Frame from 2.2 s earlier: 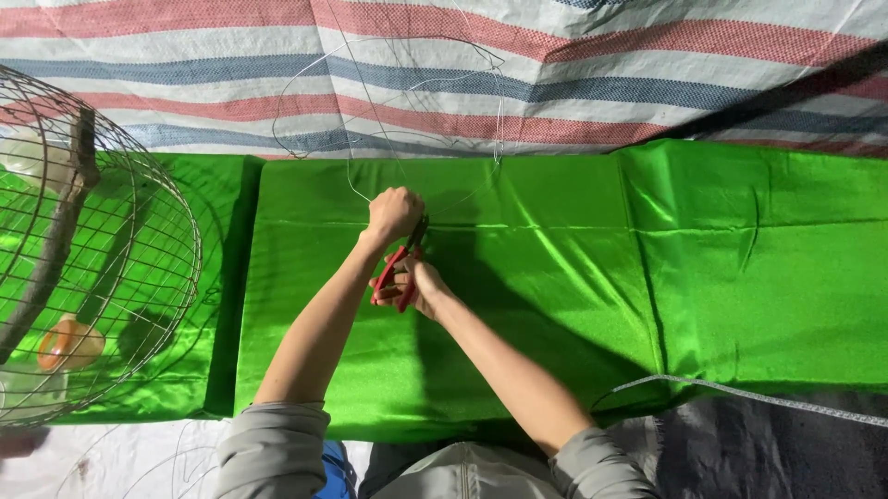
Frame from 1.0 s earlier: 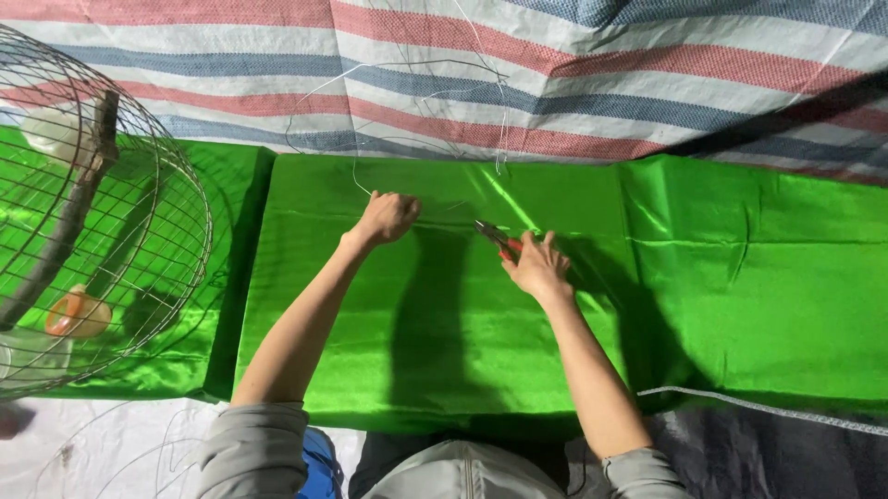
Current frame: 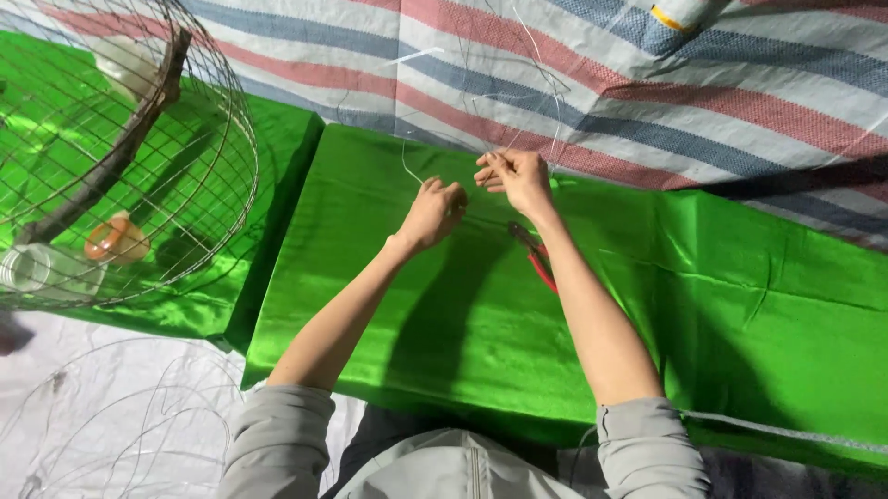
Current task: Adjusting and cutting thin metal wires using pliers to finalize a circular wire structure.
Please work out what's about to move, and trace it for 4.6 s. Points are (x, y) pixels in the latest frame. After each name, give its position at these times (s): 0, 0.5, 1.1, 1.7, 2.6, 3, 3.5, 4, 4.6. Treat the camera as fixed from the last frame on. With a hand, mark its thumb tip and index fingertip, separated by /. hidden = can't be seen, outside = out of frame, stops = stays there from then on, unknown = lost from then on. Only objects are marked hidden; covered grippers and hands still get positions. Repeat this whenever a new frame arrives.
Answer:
circular thin wire frame: (451, 125) (451, 131) (450, 143) stops
left hand: (462, 211)/(463, 203) (459, 223)/(461, 215) (456, 237)/(453, 229) (453, 242)/(452, 233) (424, 237)/(424, 216) (448, 226)/(445, 224) stops
right hand: (491, 153)/(480, 160) (473, 164)/(467, 173) (455, 182)/(450, 191) (454, 222)/(452, 225) stops

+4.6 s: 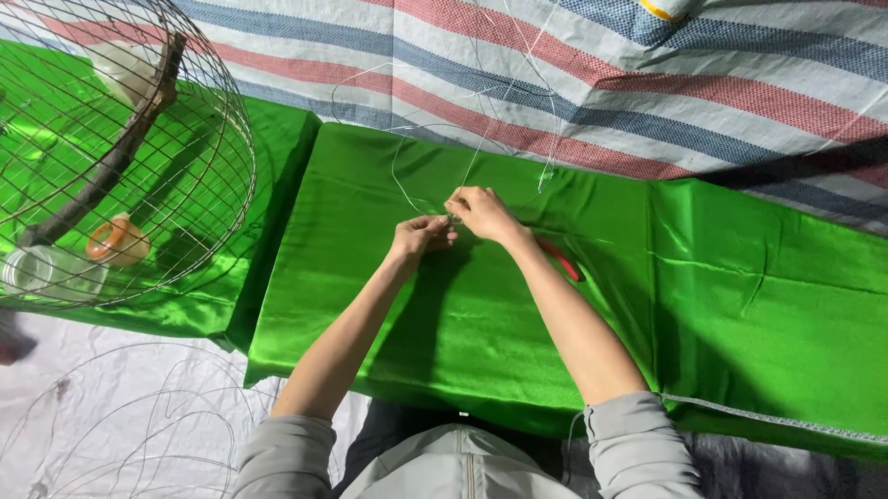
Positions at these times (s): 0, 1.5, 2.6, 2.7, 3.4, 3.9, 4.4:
red-handled pliers: (551, 249) (542, 253) (498, 217) (495, 217) (490, 218) (487, 212) (479, 206)
left hand: (447, 217)/(446, 220) (444, 213)/(446, 220) (445, 215)/(447, 222) (445, 215)/(448, 223) (442, 218)/(446, 225) (440, 218)/(445, 223) (433, 221)/(403, 208)
right hand: (450, 210)/(450, 216) (553, 282)/(556, 269) (522, 229)/(513, 202) (518, 231)/(508, 202) (513, 231)/(507, 213) (506, 220)/(508, 209) (497, 203)/(499, 189)

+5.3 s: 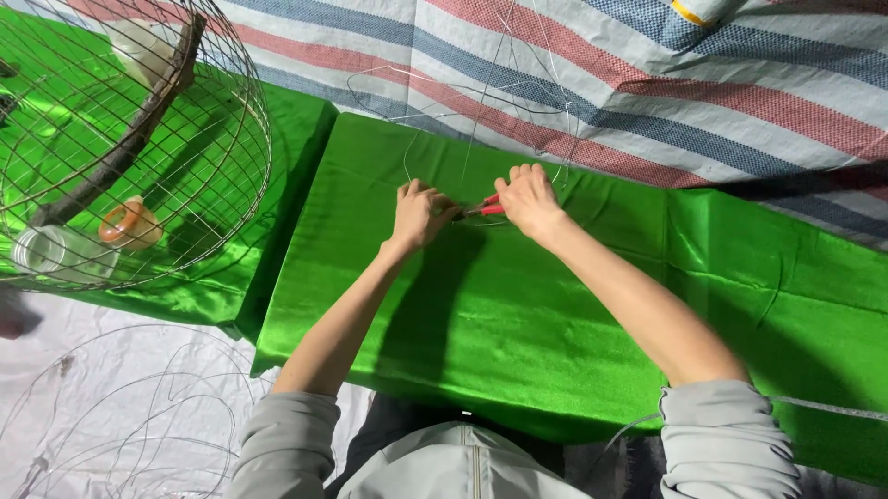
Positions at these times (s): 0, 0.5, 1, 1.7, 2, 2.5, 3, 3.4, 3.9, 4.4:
right hand: (508, 196)/(510, 192) (521, 211)/(514, 204) (526, 222)/(513, 209) (518, 225)/(512, 208) (516, 227)/(511, 212) (518, 228)/(510, 212) (524, 227)/(508, 210) (531, 229)/(508, 211) (530, 231)/(507, 216) (527, 231)/(505, 222)

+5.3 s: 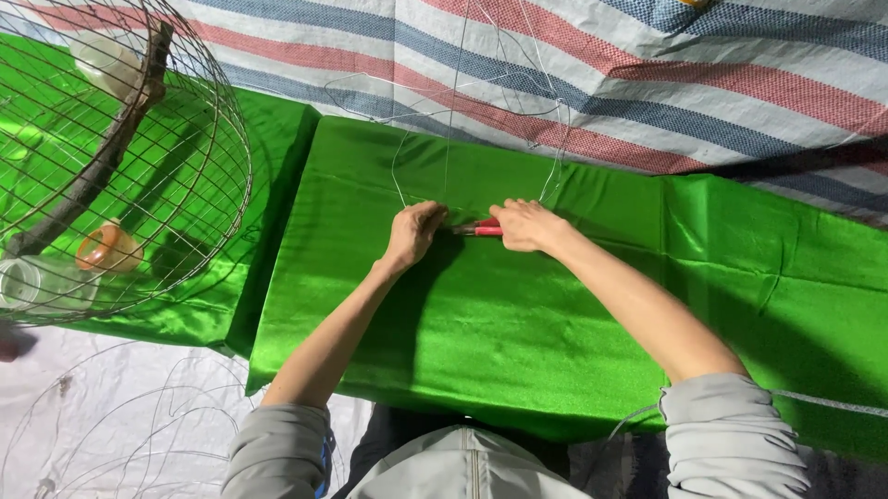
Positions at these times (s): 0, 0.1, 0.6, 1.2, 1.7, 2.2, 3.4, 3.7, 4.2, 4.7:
red-handled pliers: (488, 227) (489, 228) (491, 228) (510, 220) (541, 179) (563, 133) (516, 237) (524, 226) stops
circular thin wire frame: (450, 139) (450, 139) (453, 140) (454, 137) (458, 112) (456, 113) (487, 66) (490, 61) stops
left hand: (444, 214)/(448, 214) (444, 215)/(447, 215) (444, 217)/(449, 216) (447, 207)/(450, 206) (451, 179)/(453, 183) (453, 193)/(454, 193) (514, 145)/(512, 147) (531, 139)/(522, 136) (529, 137)/(521, 138) (521, 133)/(517, 133)
right hand: (516, 227)/(496, 222) (517, 230)/(496, 225) (518, 230)/(499, 223) (543, 235)/(516, 217) (527, 206)/(530, 173) (549, 151)/(559, 119) (513, 254)/(505, 249) (519, 243)/(513, 227) (529, 241)/(521, 224) (521, 244)/(512, 235)

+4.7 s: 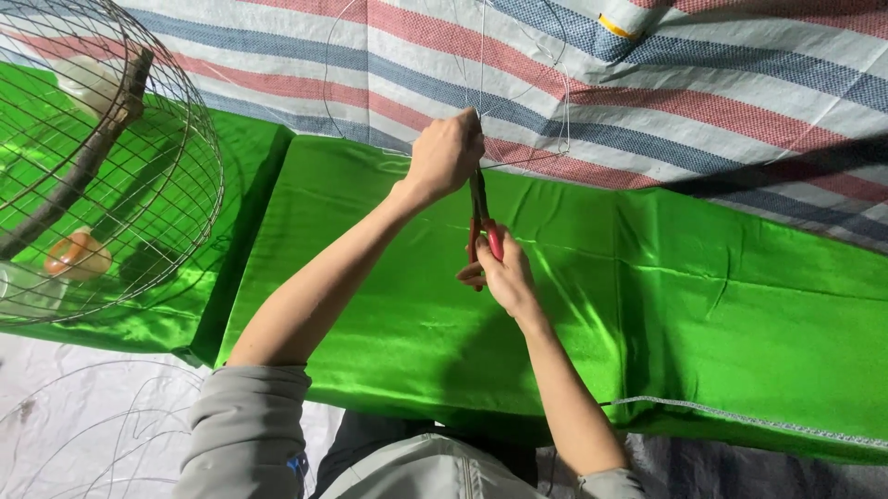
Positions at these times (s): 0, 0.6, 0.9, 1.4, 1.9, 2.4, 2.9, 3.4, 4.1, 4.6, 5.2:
red-handled pliers: (483, 225) (481, 219) (477, 217) (477, 219) (475, 220) (471, 220) (452, 216) (446, 220) (433, 229) stops
circular thin wire frame: (448, 73) (448, 70) (446, 70) (444, 73) (442, 75) (439, 74) (450, 72) (447, 76) (436, 92) (433, 103) (432, 102)
left hand: (480, 141)/(476, 141) (473, 138)/(475, 135) (470, 137)/(471, 133) (471, 141)/(470, 137) (466, 141)/(465, 137) (460, 140)/(464, 138) (475, 146)/(475, 142) (473, 150)/(471, 149) (460, 162)/(462, 168) (459, 168)/(464, 177) (457, 168)/(462, 176)
right hand: (480, 238)/(473, 232) (478, 233)/(472, 225) (475, 231)/(470, 228) (473, 232)/(466, 242) (469, 232)/(465, 242) (464, 233)/(461, 242) (443, 202)/(436, 211) (444, 203)/(433, 217) (431, 221)/(422, 235) (429, 228)/(422, 236) (426, 235)/(424, 234)

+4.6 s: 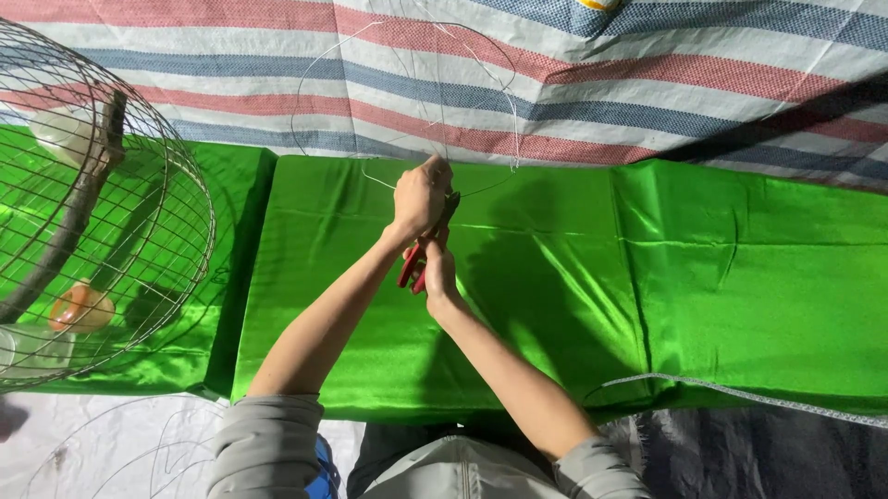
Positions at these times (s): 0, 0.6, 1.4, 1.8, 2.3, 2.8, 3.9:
right hand: (421, 234)/(416, 243) (420, 242)/(417, 240) (418, 238)/(412, 239) (419, 245)/(416, 243) (421, 243)/(417, 245) (420, 244)/(417, 237) (419, 254)/(420, 243)

